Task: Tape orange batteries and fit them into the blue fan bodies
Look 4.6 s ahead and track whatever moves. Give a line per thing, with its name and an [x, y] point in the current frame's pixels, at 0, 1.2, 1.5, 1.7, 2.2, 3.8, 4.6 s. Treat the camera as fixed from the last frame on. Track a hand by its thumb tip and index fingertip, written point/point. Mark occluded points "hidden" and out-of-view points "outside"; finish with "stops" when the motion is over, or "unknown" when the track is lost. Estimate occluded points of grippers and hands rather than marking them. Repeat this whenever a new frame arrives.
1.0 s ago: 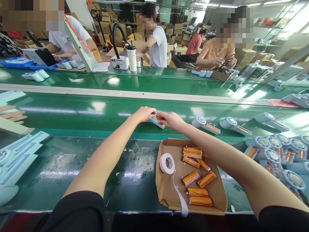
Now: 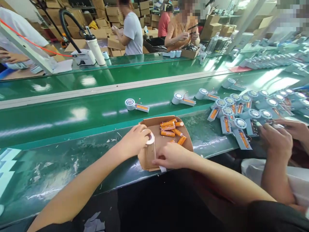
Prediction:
white tape roll: [150, 138] [148, 156] [148, 149] [155, 148] [159, 145] stops
blue fan body: hidden hidden hidden hidden hidden [116, 116] [132, 109]
orange battery: hidden [162, 147] [162, 143] [165, 138] [171, 142] hidden [136, 106]
left hand: [147, 147]/[147, 145] [140, 160]/[149, 160] [142, 155]/[153, 153] [149, 155]/[158, 150] [152, 152]/[159, 151] [105, 128]/[107, 124] [127, 105]/[128, 107]
right hand: [154, 160]/[166, 164] [160, 159]/[155, 147] [156, 150]/[156, 139] [166, 134]/[166, 131] [168, 145]/[164, 137] unknown

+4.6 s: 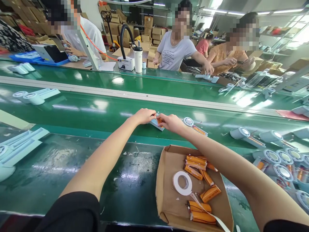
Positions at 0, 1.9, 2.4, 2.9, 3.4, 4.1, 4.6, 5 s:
white tape roll: [182, 183] [182, 183] [182, 183] [182, 183] [182, 183] [194, 203] [170, 190] [173, 203]
blue fan body: [156, 122] [171, 121] stops
orange battery: [160, 121] [177, 123] stops
blue fan body: [12, 161] [12, 161] [19, 155] [48, 153] [136, 161] [124, 178] stops
blue fan body: [14, 147] [14, 147] [24, 144] [57, 140] [86, 146] [134, 155] stops
blue fan body: [0, 147] [0, 147] [2, 146] [38, 136] [124, 139] [129, 142] stops
orange battery: hidden hidden hidden hidden hidden hidden [209, 178] [218, 208]
left hand: [153, 118]/[153, 119] [128, 127]/[127, 121] [34, 153]/[22, 142] [65, 146]/[58, 134] [143, 168]/[148, 151] [189, 216]/[197, 215] [158, 199]/[174, 197] [158, 212]/[177, 215]

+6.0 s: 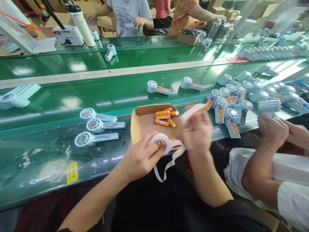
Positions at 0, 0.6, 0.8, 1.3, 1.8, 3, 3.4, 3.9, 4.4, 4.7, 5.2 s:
white tape roll: [160, 144] [153, 140] [153, 140] [153, 140] [153, 140] [153, 140] [153, 134] [143, 125] [143, 150] [146, 150] [149, 140]
blue fan body: [93, 139] [98, 136] [101, 127] [134, 99] [137, 99] [140, 90] [160, 85] stops
orange battery: [197, 111] [205, 126] [188, 114] [144, 84] [140, 95] hidden [166, 84] stops
orange battery: hidden hidden hidden hidden hidden hidden hidden hidden hidden [165, 133] [170, 124]
left hand: [156, 147]/[166, 145] [99, 142]/[102, 137] [104, 131]/[106, 131] [131, 103]/[132, 105] [138, 93]/[138, 95] [155, 101]/[151, 101] [152, 147]/[151, 144] [138, 134]/[148, 129] [133, 156]/[143, 155] [139, 154]/[146, 153] [148, 145]/[155, 143]
right hand: [196, 112]/[198, 108] [206, 126]/[211, 117] unknown

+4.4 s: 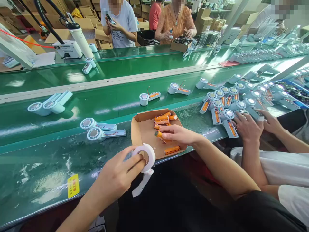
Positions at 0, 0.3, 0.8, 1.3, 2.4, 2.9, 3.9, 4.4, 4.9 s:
white tape roll: [144, 157] [147, 156] [149, 147] [159, 145] [159, 145] [159, 145] [159, 146] [138, 146] [145, 145]
blue fan body: [103, 133] [103, 133] [103, 133] [103, 133] [133, 103] [131, 103] [142, 99] stops
orange battery: hidden [164, 139] [169, 131] [192, 119] [138, 96] [141, 97] [148, 101] stops
orange battery: hidden hidden hidden [173, 151] [173, 151] [173, 151] [171, 151] [170, 151] [167, 145]
left hand: [135, 164]/[145, 162] [140, 162]/[147, 160] [148, 152]/[156, 149] [150, 150]/[150, 140] [130, 104]/[131, 106] [136, 98]/[134, 100] [158, 156]/[159, 154] [134, 154]/[139, 150] [139, 154]/[146, 149]

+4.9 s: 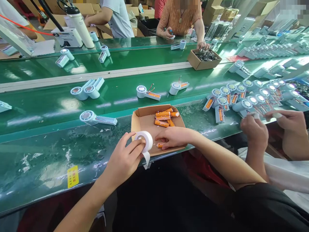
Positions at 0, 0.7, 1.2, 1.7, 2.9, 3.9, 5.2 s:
white tape roll: [143, 141] [137, 140] [147, 146] [136, 153] [148, 152] hidden [155, 137]
orange battery: [166, 142] [163, 132] [164, 135] [153, 147] hidden [189, 113] [190, 117]
left hand: [137, 149]/[145, 145] [138, 149]/[142, 144] [138, 153]/[150, 148] [145, 148]/[143, 149] [143, 157]/[151, 157] [169, 137]/[161, 132] [161, 143]/[159, 145]

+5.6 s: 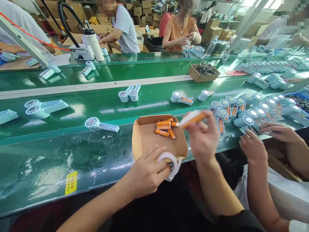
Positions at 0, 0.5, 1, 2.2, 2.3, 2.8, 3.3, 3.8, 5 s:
white tape roll: [168, 166] [166, 151] stops
orange battery: [194, 119] [194, 123] [172, 96] hidden hidden hidden hidden hidden hidden
blue fan body: [135, 93] [135, 93] [151, 104] [155, 100] [155, 100] [161, 102] [163, 102] [167, 101] [171, 99]
blue fan body: [126, 95] [126, 95] [126, 95] [138, 92] [132, 91] [91, 143] stops
left hand: [161, 162]/[170, 161] [156, 102]/[147, 107] [148, 107]/[149, 107] [139, 95]/[135, 93] [131, 95]/[130, 95] [94, 153]/[91, 140] [162, 107]/[164, 100] [163, 107]/[165, 101] [167, 104]/[169, 103]
right hand: [190, 122]/[201, 113] [189, 127]/[197, 114] [171, 100]/[171, 92] [160, 103]/[157, 104] [160, 104]/[157, 103] [163, 104]/[162, 104] [164, 106]/[160, 107] [167, 105]/[166, 105] [174, 104]/[171, 104]

